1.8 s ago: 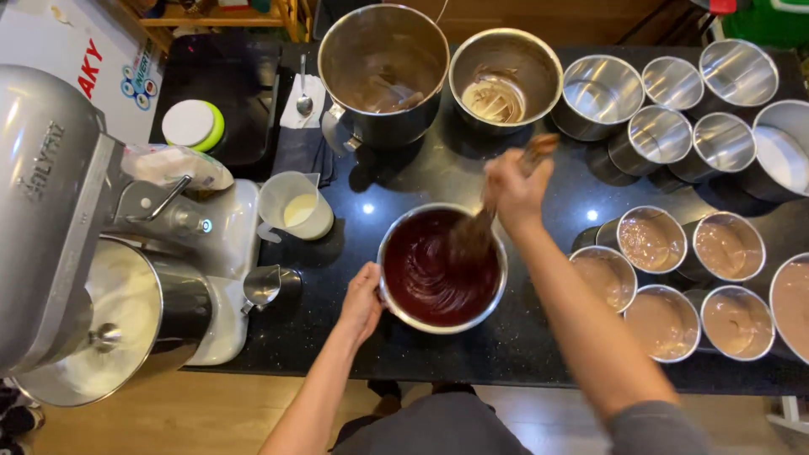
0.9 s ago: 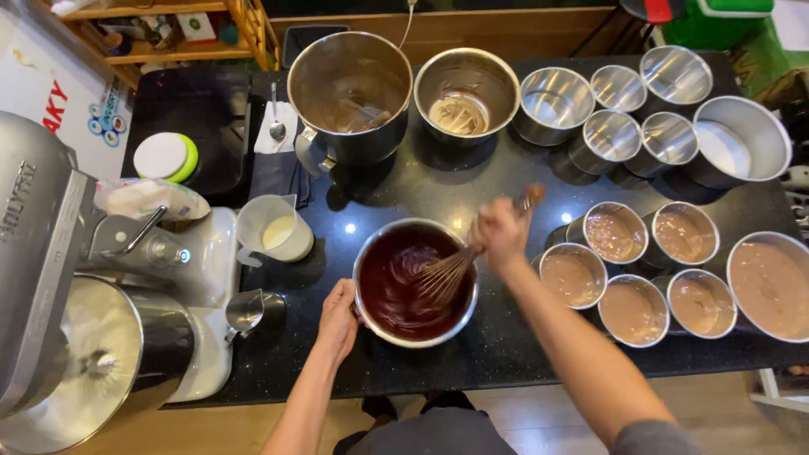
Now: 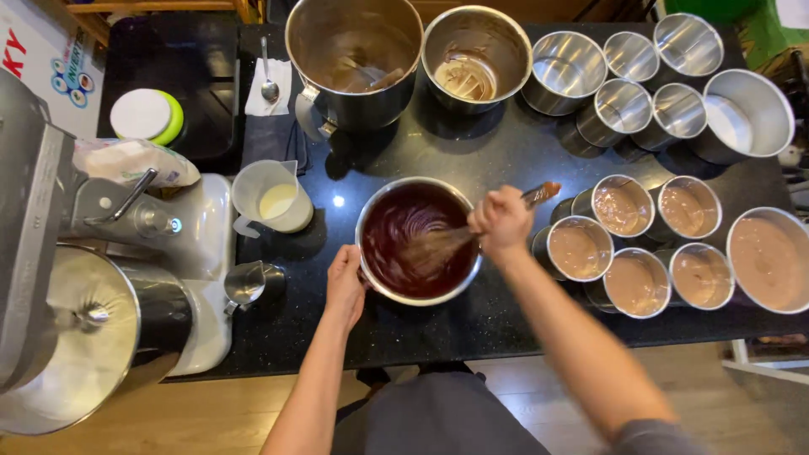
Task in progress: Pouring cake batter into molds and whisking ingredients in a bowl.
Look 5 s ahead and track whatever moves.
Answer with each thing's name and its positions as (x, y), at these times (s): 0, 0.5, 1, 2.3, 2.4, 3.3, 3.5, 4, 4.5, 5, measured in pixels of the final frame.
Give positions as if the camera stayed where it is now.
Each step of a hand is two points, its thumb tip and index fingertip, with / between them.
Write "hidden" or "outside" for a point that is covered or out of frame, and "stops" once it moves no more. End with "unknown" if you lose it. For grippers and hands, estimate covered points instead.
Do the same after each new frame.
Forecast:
wire balloon whisk: (468, 233) (489, 197) (459, 226) (489, 219) (469, 190) (412, 190) (395, 285) (481, 215) (463, 195) (459, 196)
steel bowl of dark red batter: (418, 240) (432, 256) (411, 243) (415, 256) (426, 252) (438, 263) (417, 266) (422, 256) (426, 258) (436, 255)
left hand: (354, 246)/(365, 256) (365, 258)/(376, 269) (348, 249)/(360, 255) (351, 268)/(362, 277) (363, 265)/(373, 276) (374, 272)/(385, 286) (353, 276)/(362, 284) (355, 238)/(366, 251) (359, 251)/(372, 261) (365, 261)/(383, 269)
right hand: (501, 183)/(509, 208) (492, 156)/(508, 175) (481, 173)/(491, 195) (500, 167)/(513, 187) (481, 148)/(494, 165) (363, 178)/(382, 163) (370, 289)/(371, 281) (474, 182)/(490, 200) (438, 159)/(461, 168) (428, 171)/(442, 174)

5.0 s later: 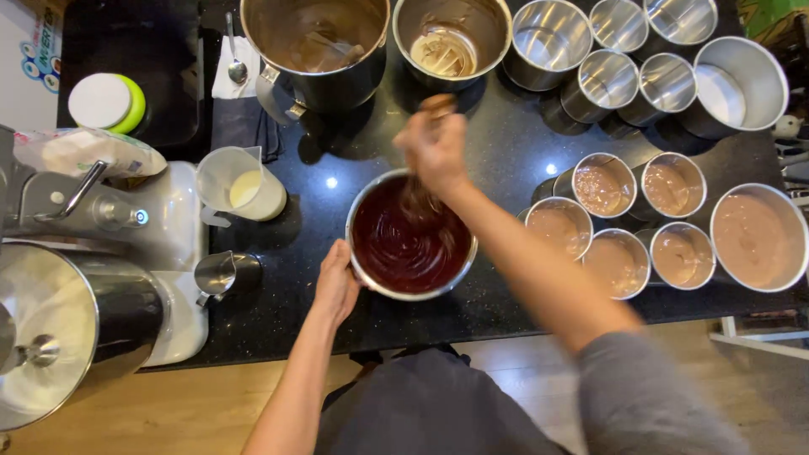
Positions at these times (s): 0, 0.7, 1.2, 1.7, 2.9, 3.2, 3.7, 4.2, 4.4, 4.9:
wire balloon whisk: (426, 174) (445, 169) (434, 197) (453, 178) (455, 188) (449, 204) (468, 178) (437, 226) (449, 221) (518, 254)
steel bowl of dark red batter: (411, 234) (415, 235) (390, 234) (405, 219) (397, 232) (396, 229) (416, 234) (389, 229) (409, 246) (407, 240)
left hand: (338, 242)/(357, 250) (347, 243)/(363, 255) (322, 239)/(338, 247) (341, 237)/(356, 243) (328, 241)/(341, 249) (327, 238)/(345, 243) (350, 246)/(364, 257) (325, 239)/(338, 247) (341, 248)/(355, 258) (342, 245)/(357, 252)
right hand: (393, 148)/(408, 151) (448, 134)/(461, 151) (412, 154)/(428, 157) (476, 143)/(482, 164) (455, 141)/(471, 155) (457, 154)/(476, 169) (479, 142)/(489, 161) (460, 176)/(473, 198) (431, 179)/(459, 197) (584, 212)/(609, 237)

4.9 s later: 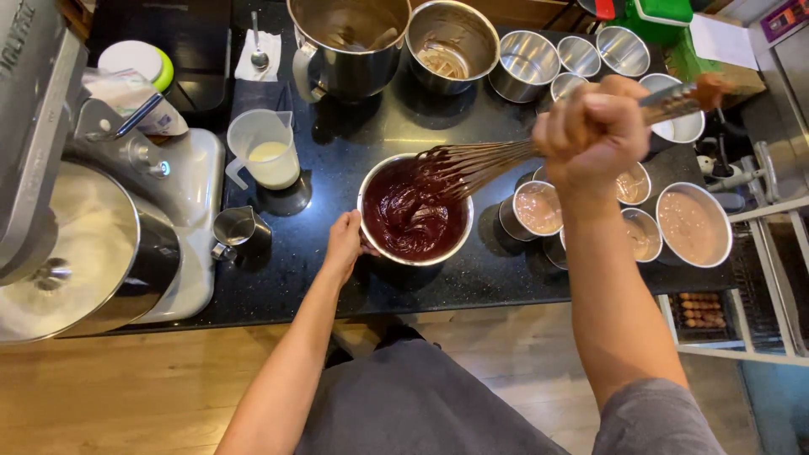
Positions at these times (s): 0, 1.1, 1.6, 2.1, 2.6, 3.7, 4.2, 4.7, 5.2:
wire balloon whisk: (544, 145) (471, 160) (515, 164) (452, 198) (492, 126) (466, 162) (470, 138) (447, 165) (462, 154)
steel bowl of dark red batter: (415, 209) (406, 205) (404, 204) (399, 200) (411, 195) (410, 197) (414, 194) (404, 179) (407, 187)
left hand: (355, 211)/(367, 219) (352, 213)/(364, 224) (347, 209)/(358, 220) (338, 204)/(349, 215) (354, 218)/(367, 226) (346, 205)/(355, 215) (355, 205)/(363, 216) (344, 199)/(353, 211) (339, 200)/(348, 209)
right hand: (597, 95)/(610, 125) (483, 121)/(499, 147) (554, 128)/(564, 158) (472, 164)/(482, 184) (513, 87)/(529, 112) (470, 119)/(483, 135) (483, 96)/(497, 114) (469, 139)/(476, 157) (472, 118)/(487, 135)

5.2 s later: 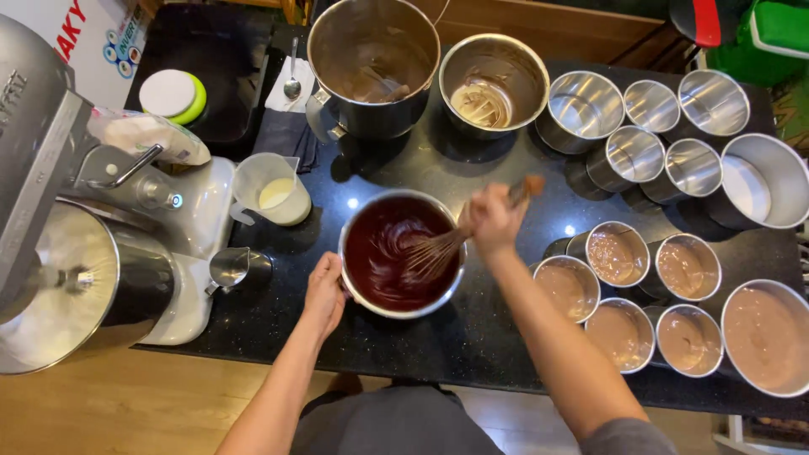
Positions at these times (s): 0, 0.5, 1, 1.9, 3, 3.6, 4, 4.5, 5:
wire balloon whisk: (463, 233) (455, 216) (432, 247) (529, 239) (515, 263) (500, 267) (498, 270) stops
clear plastic measuring jug of milk: (272, 190) (272, 190) (272, 190) (272, 190) (277, 197) (310, 229) (319, 247) stops
left hand: (335, 252)/(342, 263) (345, 258)/(354, 270) (325, 255)/(332, 267) (241, 211)/(227, 203) (273, 235)/(249, 235) (275, 227)/(273, 236) (292, 240)/(280, 250) (302, 235)/(288, 246) (301, 233)/(287, 243)
right hand: (480, 194)/(494, 215) (491, 188)/(482, 210) (451, 208)/(462, 227) (588, 197)/(600, 231) (572, 235)/(562, 265) (541, 237)/(538, 258) (538, 238)/(536, 263) (539, 244)/(536, 266) (540, 245)/(537, 266)

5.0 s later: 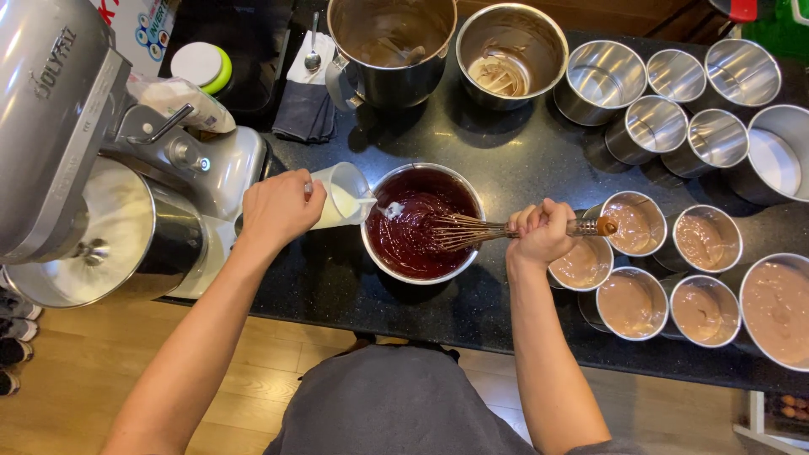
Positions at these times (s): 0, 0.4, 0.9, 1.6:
clear plastic measuring jug of milk: (338, 196) (337, 192) (340, 190) (320, 173)
left hand: (319, 184)/(306, 194) (317, 182)/(304, 194) (322, 177)/(307, 187) (289, 185)/(303, 189)

